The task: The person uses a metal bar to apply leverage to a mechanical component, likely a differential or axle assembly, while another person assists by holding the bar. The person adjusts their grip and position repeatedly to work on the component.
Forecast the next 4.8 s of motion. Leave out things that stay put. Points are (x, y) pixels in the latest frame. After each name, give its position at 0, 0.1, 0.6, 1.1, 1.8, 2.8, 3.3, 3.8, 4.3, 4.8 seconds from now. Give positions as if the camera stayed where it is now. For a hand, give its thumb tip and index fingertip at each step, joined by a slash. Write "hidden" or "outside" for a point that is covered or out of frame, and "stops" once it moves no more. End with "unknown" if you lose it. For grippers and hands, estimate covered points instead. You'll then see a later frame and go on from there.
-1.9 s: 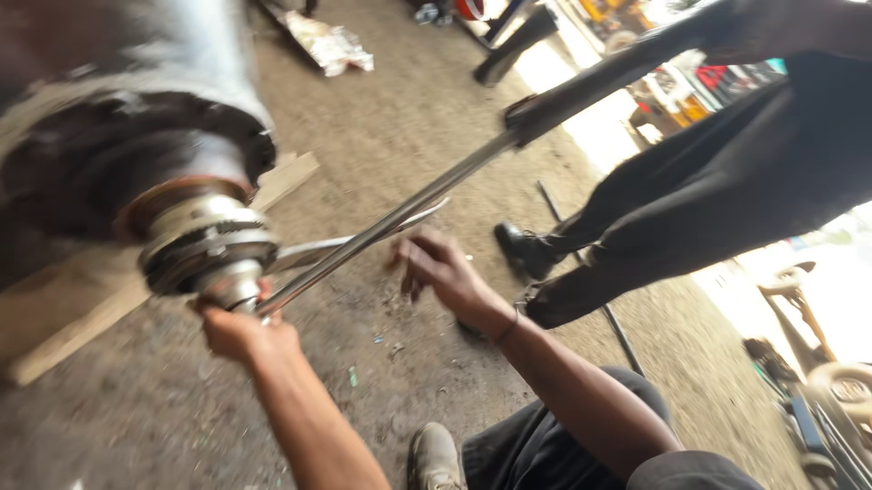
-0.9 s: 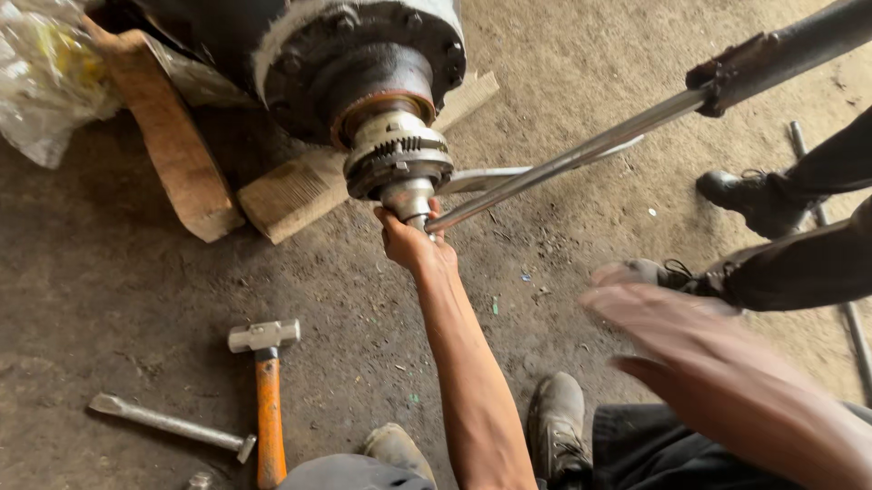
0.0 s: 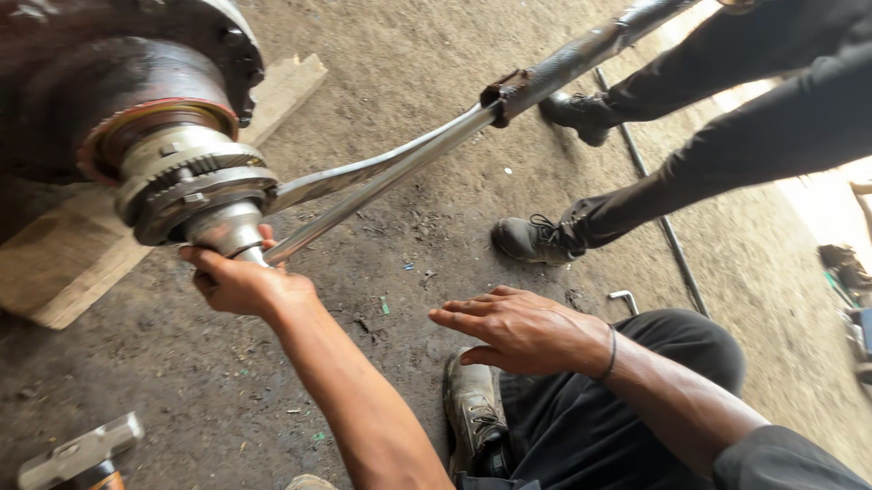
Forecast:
long steel bar wrench with socket: (395, 177) (394, 175) (385, 212) (381, 210) (449, 158) (428, 129) (408, 142) (420, 131) (412, 159) (405, 174)
left hand: (176, 243)/(200, 243) (178, 244)/(201, 246) (200, 243)/(211, 252) (211, 227)/(219, 234) (229, 240)/(256, 233) (206, 243)/(233, 219) (207, 245)/(235, 224) (208, 243)/(241, 220) (205, 241)/(228, 231) (206, 240)/(227, 234)
right hand: (465, 367)/(432, 311) (465, 369)/(433, 313) (467, 373)/(433, 318) (406, 246)/(402, 250) (457, 139)/(452, 148) (442, 246)/(434, 243) (473, 360)/(456, 318) (469, 367)/(447, 324) (461, 369)/(439, 326) (457, 372)/(437, 331)

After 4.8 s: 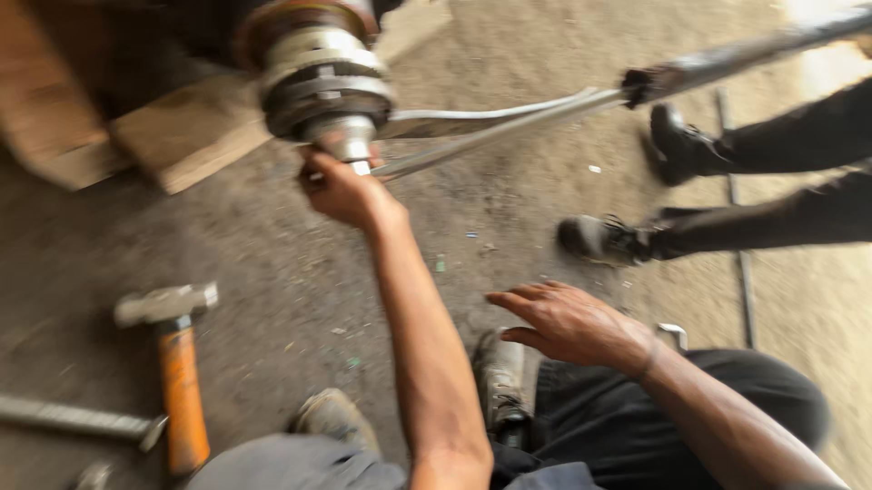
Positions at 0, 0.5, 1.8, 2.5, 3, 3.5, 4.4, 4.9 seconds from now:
long steel bar wrench with socket: (504, 131) (480, 150) (517, 181) (551, 73) (565, 69) (554, 75) (514, 98) (533, 87)
left hand: (303, 145)/(320, 146) (287, 148)/(293, 151) (331, 176)/(341, 179) (309, 139)/(335, 137) (313, 142)/(342, 137) (311, 148)/(329, 146) (305, 136)/(348, 136) (304, 138)/(352, 136)
right hand: (503, 338)/(491, 295) (495, 350)/(479, 304) (545, 159)/(532, 168) (560, 41)/(544, 54) (569, 51)/(552, 62) (537, 75)/(528, 90) (526, 333)/(513, 282) (527, 334)/(509, 281)

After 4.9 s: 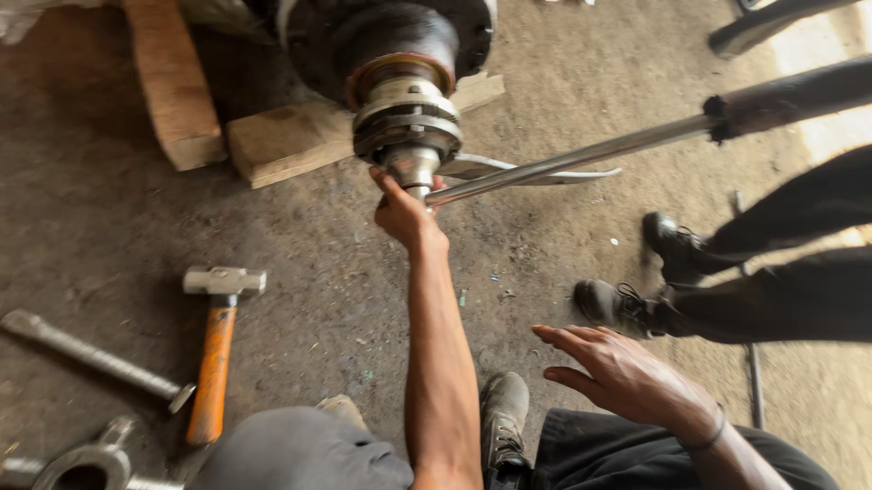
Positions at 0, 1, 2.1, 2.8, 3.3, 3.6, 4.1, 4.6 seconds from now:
long steel bar wrench with socket: (579, 158) (548, 181) (503, 212) (523, 208) (536, 200) (536, 208) (590, 165) (616, 143)
left hand: (375, 166)/(412, 172) (367, 165)/(395, 176) (382, 161)/(379, 174) (394, 166)/(391, 174) (400, 155)/(403, 156) (405, 175)/(405, 173) (388, 188)/(416, 175) (383, 164)/(415, 158)
right hand: (547, 376)/(535, 325) (538, 388)/(531, 336) (527, 392)/(522, 334) (523, 229)/(500, 244) (565, 185)/(556, 190) (566, 194)/(555, 199) (604, 143)/(592, 148) (618, 124)/(605, 139)

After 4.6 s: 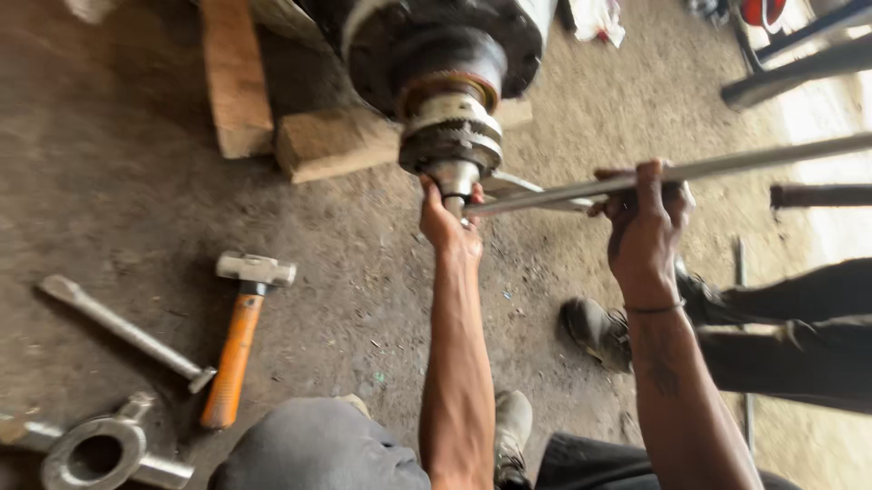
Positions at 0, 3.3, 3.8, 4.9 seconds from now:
long steel bar wrench with socket: (647, 178) (539, 223) (524, 235) (630, 230)
left hand: (420, 175)/(448, 173) (423, 172)/(414, 186) (451, 174)/(405, 168) (440, 198)/(443, 205)
right hand: (653, 161)/(639, 174) outside (537, 414)/(551, 396) (643, 218)/(628, 226)

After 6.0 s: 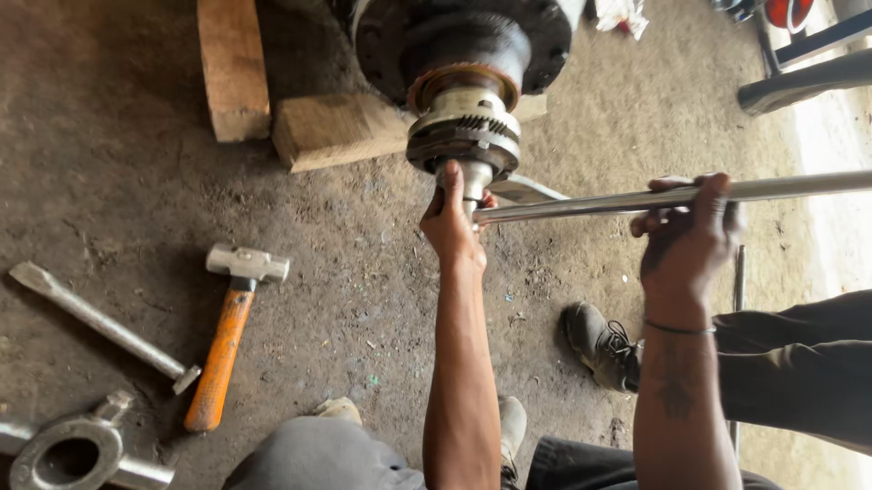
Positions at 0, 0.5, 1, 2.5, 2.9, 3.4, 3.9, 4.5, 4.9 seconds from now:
long steel bar wrench with socket: (668, 199) (677, 196) (645, 199) (612, 215) (589, 227) (559, 243) (569, 243) (588, 256) (680, 162)
left hand: (455, 167)/(469, 177) (450, 163)/(460, 168) (443, 166)/(457, 178) (454, 163)/(451, 175) (458, 165)/(440, 171) (474, 169)/(440, 169) (476, 165)/(443, 168) (464, 195)/(441, 198) (440, 165)/(459, 174)
right hand: (729, 181)/(701, 190) (603, 297)/(592, 287) (558, 408)/(553, 358) (563, 409)/(563, 349) (559, 408)/(554, 348) (549, 401)/(542, 347) (546, 260)/(525, 270) (599, 241)/(587, 250) (640, 174)/(627, 170)

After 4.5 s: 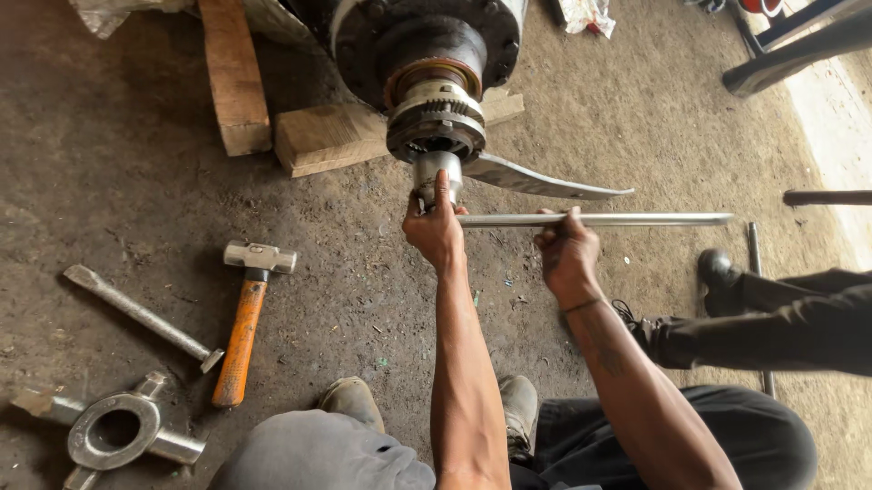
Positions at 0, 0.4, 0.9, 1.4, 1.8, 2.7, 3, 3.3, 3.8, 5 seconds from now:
long steel bar wrench with socket: (565, 219) (621, 112) (626, 144) (634, 143) (609, 150) (598, 151) (607, 148) (602, 155) (600, 163) (575, 185)
left hand: (442, 172)/(425, 182) (418, 150)/(440, 160) (428, 146)/(448, 161) (426, 146)/(443, 162) (415, 149)/(436, 168) (419, 148)/(439, 166) (422, 148)/(441, 167) (423, 147)/(442, 168) (428, 146)/(442, 164) (436, 146)/(429, 156)
right hand: (577, 207)/(567, 217) (580, 121)/(573, 123) (596, 144)/(583, 158) (521, 340)/(513, 303) (528, 349)/(517, 308) (515, 357)/(503, 316) (514, 359)/(501, 316) (511, 360)/(500, 319) (511, 361)/(499, 319) (504, 360)/(492, 320)

